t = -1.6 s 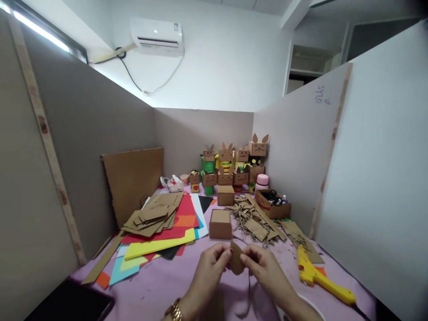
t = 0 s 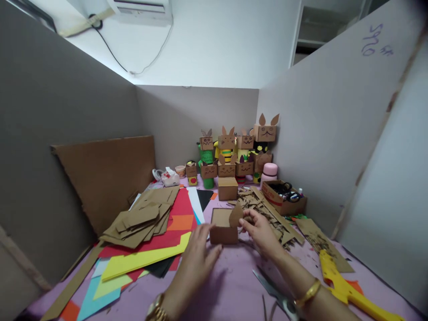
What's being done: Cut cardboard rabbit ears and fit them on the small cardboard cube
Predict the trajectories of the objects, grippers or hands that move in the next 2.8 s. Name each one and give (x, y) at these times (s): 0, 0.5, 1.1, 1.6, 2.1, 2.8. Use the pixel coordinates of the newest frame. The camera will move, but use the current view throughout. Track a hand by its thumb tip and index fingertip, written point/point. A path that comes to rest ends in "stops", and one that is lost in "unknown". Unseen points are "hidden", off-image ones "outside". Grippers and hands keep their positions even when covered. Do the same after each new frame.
leaf-shaped cardboard rabbit ear: (235, 216) (240, 217) (245, 237) outside outside outside
white-handled scissors: (284, 301) (284, 301) (284, 301) (284, 301) (284, 301) outside
left hand: (218, 251)/(219, 233) (215, 274)/(211, 246) (220, 233)/(217, 211) outside outside outside
right hand: (240, 219)/(240, 218) (244, 221)/(245, 222) (250, 241)/(252, 244) outside unknown

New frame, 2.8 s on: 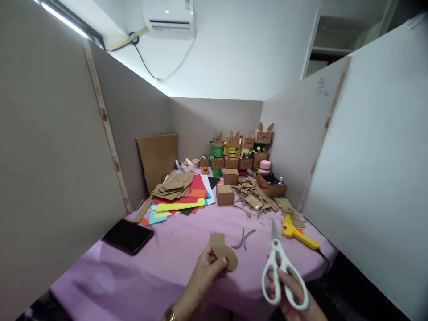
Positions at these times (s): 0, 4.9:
leaf-shaped cardboard rabbit ear: (226, 258) (228, 276)
left hand: (229, 256)/(225, 250) (242, 286)/(241, 297)

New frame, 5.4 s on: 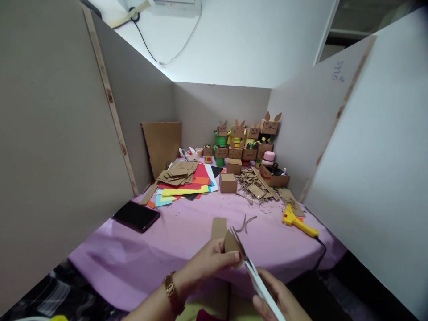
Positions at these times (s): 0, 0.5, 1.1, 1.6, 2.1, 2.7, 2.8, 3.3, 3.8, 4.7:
leaf-shaped cardboard rabbit ear: (232, 247) (235, 244) (238, 246) (239, 246) (242, 247) (246, 225) (246, 225) (245, 227) (244, 228) (239, 239)
white-handled scissors: hidden (256, 266) (257, 266) (257, 265) (258, 264) (261, 238) (261, 237) (260, 237) (263, 226) (267, 238)
left hand: (245, 256)/(238, 267) (244, 252)/(237, 260) (244, 241)/(238, 253) (246, 239)/(241, 249) (249, 241)/(244, 250) (251, 218)/(249, 225) (249, 218)/(250, 224) (249, 220)/(250, 226) (249, 220)/(247, 228) (245, 237)/(242, 239)

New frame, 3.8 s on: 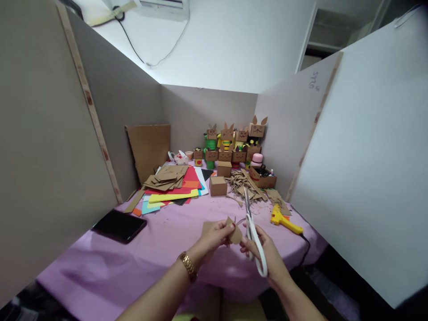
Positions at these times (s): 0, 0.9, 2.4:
leaf-shaped cardboard rabbit ear: (234, 232) (229, 244) (226, 247)
white-handled scissors: (252, 229) (256, 241) (247, 265)
left hand: (238, 224)/(237, 232) (234, 241)/(231, 243) (234, 247)/(229, 249)
right hand: (241, 236)/(244, 226) (242, 253)/(245, 239) (247, 292)/(238, 263)

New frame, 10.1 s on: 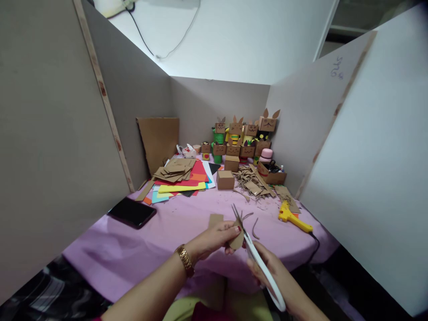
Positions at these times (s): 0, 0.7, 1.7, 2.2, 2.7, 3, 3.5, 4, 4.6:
leaf-shaped cardboard rabbit ear: (237, 237) (238, 225) (236, 221) (238, 233) (237, 228) (243, 225) (236, 225) (234, 221) (231, 219)
white-handled scissors: (253, 249) (253, 235) (260, 218) stops
small cardboard rectangle: (215, 221) (215, 221) (215, 221) (215, 221) (215, 221) (215, 221) (221, 215) (232, 208) (232, 210)
left hand: (244, 229)/(241, 241) (246, 217)/(241, 226) (239, 218)/(237, 227) (235, 218)/(239, 227) (241, 228)/(238, 237) (218, 217)/(214, 208) (223, 232)/(217, 222) (228, 219)/(232, 222) (230, 222)/(233, 218)
right hand: (245, 258)/(239, 244) (246, 240)/(242, 235) (245, 222)/(244, 231) (241, 231)/(243, 243) (239, 232)/(239, 241) (243, 228)/(242, 232) (236, 227)/(239, 235) (237, 222)/(239, 234) (232, 224)/(232, 226)

